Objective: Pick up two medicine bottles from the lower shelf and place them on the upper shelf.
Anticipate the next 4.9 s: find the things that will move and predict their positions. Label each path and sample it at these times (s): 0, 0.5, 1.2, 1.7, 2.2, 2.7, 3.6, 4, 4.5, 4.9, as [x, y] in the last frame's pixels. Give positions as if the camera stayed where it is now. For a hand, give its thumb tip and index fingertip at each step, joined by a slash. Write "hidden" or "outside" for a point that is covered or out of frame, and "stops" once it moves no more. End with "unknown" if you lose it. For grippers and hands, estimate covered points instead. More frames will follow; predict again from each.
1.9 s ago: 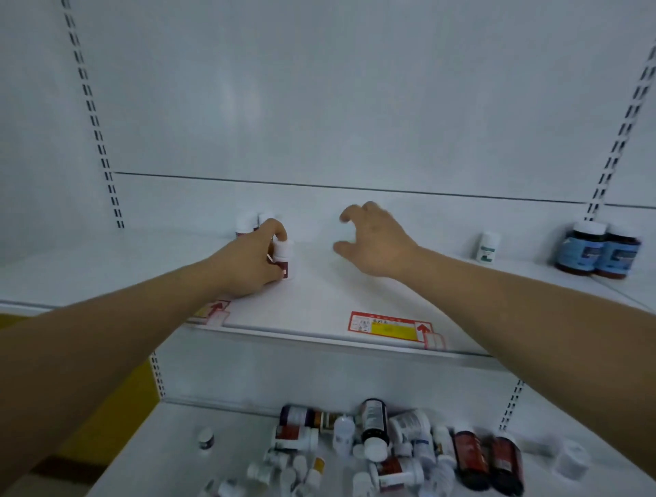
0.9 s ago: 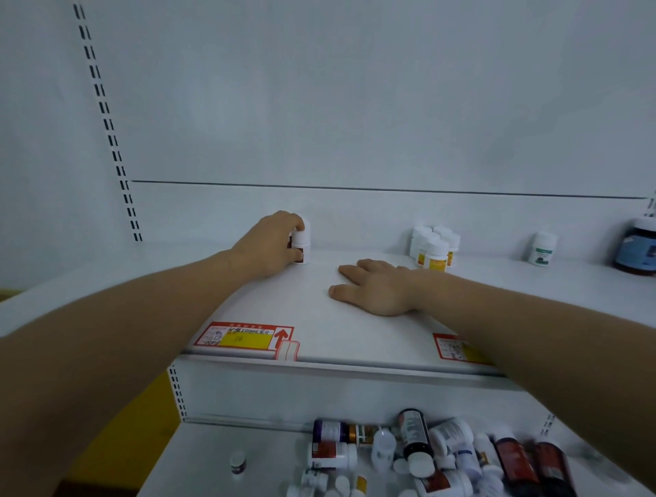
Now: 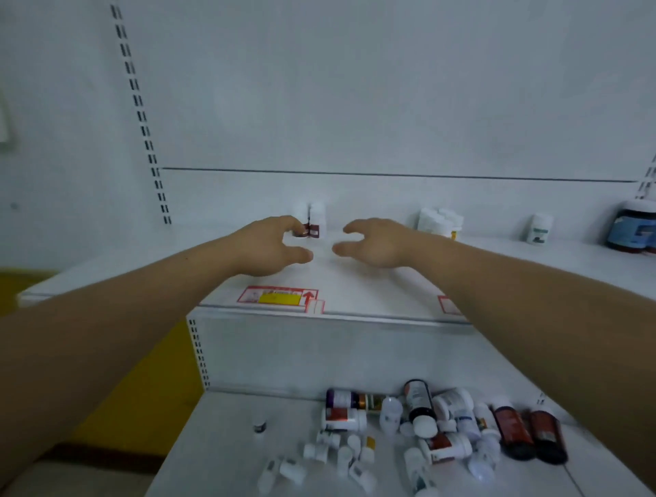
white bottle with green leaf label: [418, 471] [418, 471] [418, 471] [416, 469] [416, 479] [469, 482] outside hidden outside outside
white bottle with blue label: [484, 458] [484, 458] [484, 458] [480, 467] [493, 481] [555, 481] hidden hidden hidden hidden
left hand: [314, 250]/[307, 226] [362, 478]/[337, 410] outside/[384, 469] [438, 484]/[407, 467] outside/[424, 493] outside/[492, 460] outside unknown
right hand: [330, 245]/[343, 227] [352, 406]/[338, 339] [465, 482]/[465, 454] [478, 479]/[477, 446] [492, 485]/[497, 457] outside/[537, 462] unknown

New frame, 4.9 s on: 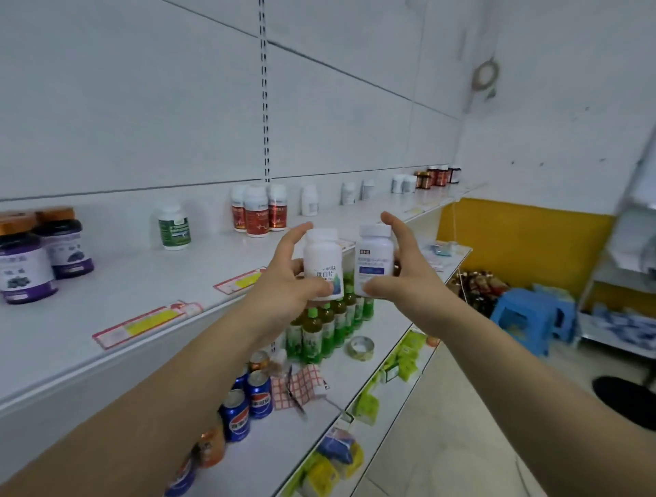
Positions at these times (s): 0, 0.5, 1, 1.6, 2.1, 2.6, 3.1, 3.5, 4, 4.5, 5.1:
white bottle with green leaf label: [323, 264] [404, 223] [365, 207] [344, 206] [340, 206] [373, 200] [361, 194] [357, 192] [365, 194] stops
white bottle with blue label: [374, 260] [434, 219] [384, 198] [326, 200] [319, 199] stops
left hand: [334, 290]/[314, 221] [410, 238]/[399, 197] [373, 216]/[360, 189] [348, 216]/[336, 190] [345, 215]/[332, 189] [376, 206]/[368, 187] [364, 197]/[355, 180] [360, 195]/[351, 178] [377, 207]/[356, 194] [358, 387]/[301, 395] outside
right hand: [362, 289]/[379, 211] [432, 236]/[434, 188] [383, 210]/[382, 178] [332, 211]/[324, 187] [328, 209]/[317, 181] [378, 204]/[369, 203] [383, 205]/[369, 202] [383, 205]/[369, 202] [369, 185]/[353, 181] [323, 328]/[241, 312] outside

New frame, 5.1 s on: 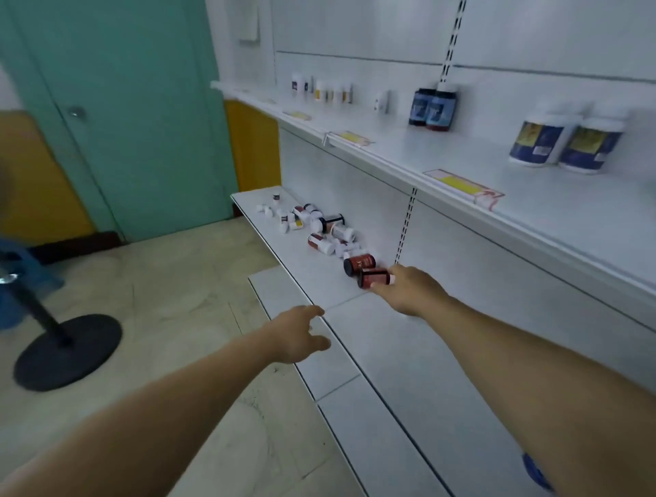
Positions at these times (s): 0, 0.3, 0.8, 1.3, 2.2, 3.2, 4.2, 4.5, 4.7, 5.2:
red Fe supplement bottle: [360, 264] [360, 264] [360, 264] [353, 272] [285, 204] hidden hidden hidden hidden hidden
red Fe supplement bottle: [375, 279] [375, 279] [375, 279] [371, 282] [324, 256] hidden hidden hidden hidden hidden
left hand: [331, 339]/[323, 308] [322, 296]/[323, 278] [337, 265]/[347, 257] [348, 275]/[351, 259] [251, 176]/[307, 200] unknown
right hand: [369, 284]/[385, 278] [357, 266]/[373, 264] [354, 267]/[370, 269] [360, 271]/[379, 283] [308, 235]/[323, 247] unknown

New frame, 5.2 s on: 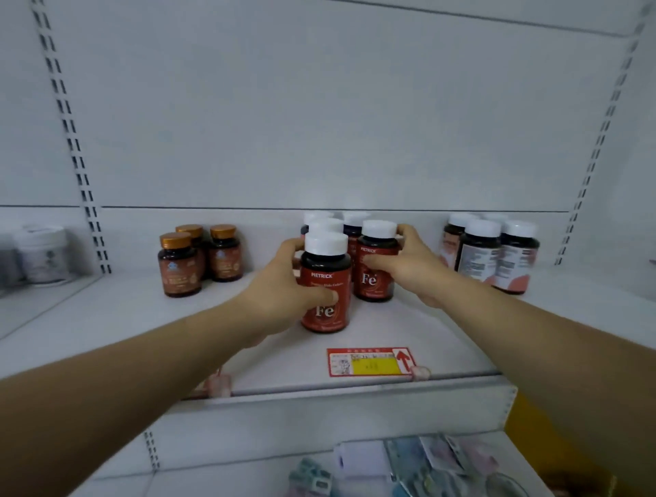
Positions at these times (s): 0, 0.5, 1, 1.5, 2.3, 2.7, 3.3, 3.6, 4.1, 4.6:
red Fe supplement bottle: [325, 282] [329, 276] [337, 276] [341, 278] hidden hidden hidden hidden hidden hidden
left hand: [336, 294]/[318, 241] [337, 286]/[317, 237] [345, 285]/[324, 239] [267, 267]/[252, 230] unknown
right hand: [364, 260]/[383, 232] [360, 268]/[362, 236] [367, 268]/[375, 212] [304, 195]/[313, 164] unknown

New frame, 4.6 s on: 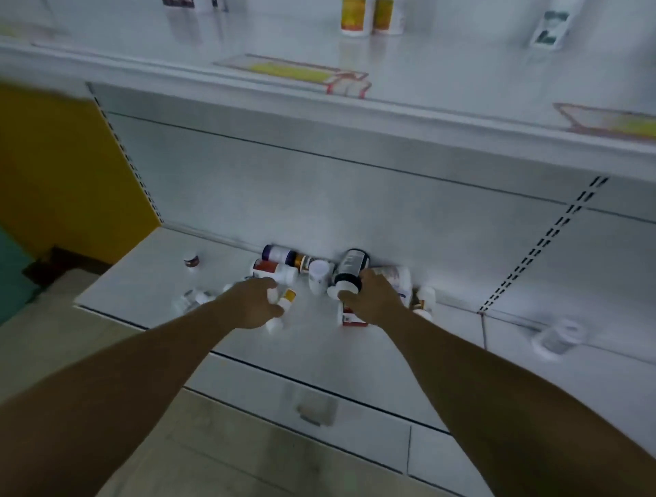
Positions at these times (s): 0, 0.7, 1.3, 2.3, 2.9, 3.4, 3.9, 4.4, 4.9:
white bottle with red label: [274, 272] [279, 272] [230, 264] hidden hidden hidden hidden hidden hidden
dark bottle with pink and white label: [350, 272] [352, 257] [313, 281] hidden hidden hidden hidden hidden hidden
left hand: [285, 310]/[276, 299] [274, 278]/[278, 256] [215, 258]/[242, 264] unknown
right hand: [337, 291]/[358, 278] [354, 266]/[368, 253] [338, 270]/[345, 259] unknown

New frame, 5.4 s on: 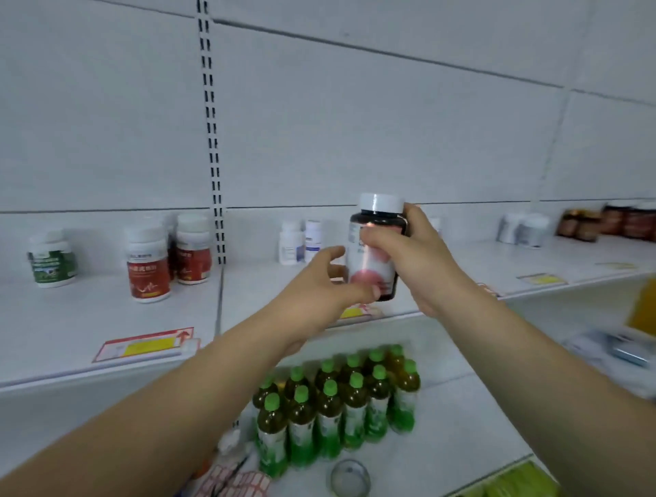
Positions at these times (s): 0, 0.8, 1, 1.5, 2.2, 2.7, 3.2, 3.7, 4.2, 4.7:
dark bottle with pink and white label: [375, 247] outside outside outside outside outside outside hidden hidden hidden
left hand: [383, 291]/[354, 244] outside outside outside outside outside outside outside/[651, 361] outside outside
right hand: [364, 234]/[373, 211] outside outside outside outside outside outside outside/[631, 277] [373, 489]/[313, 455] outside

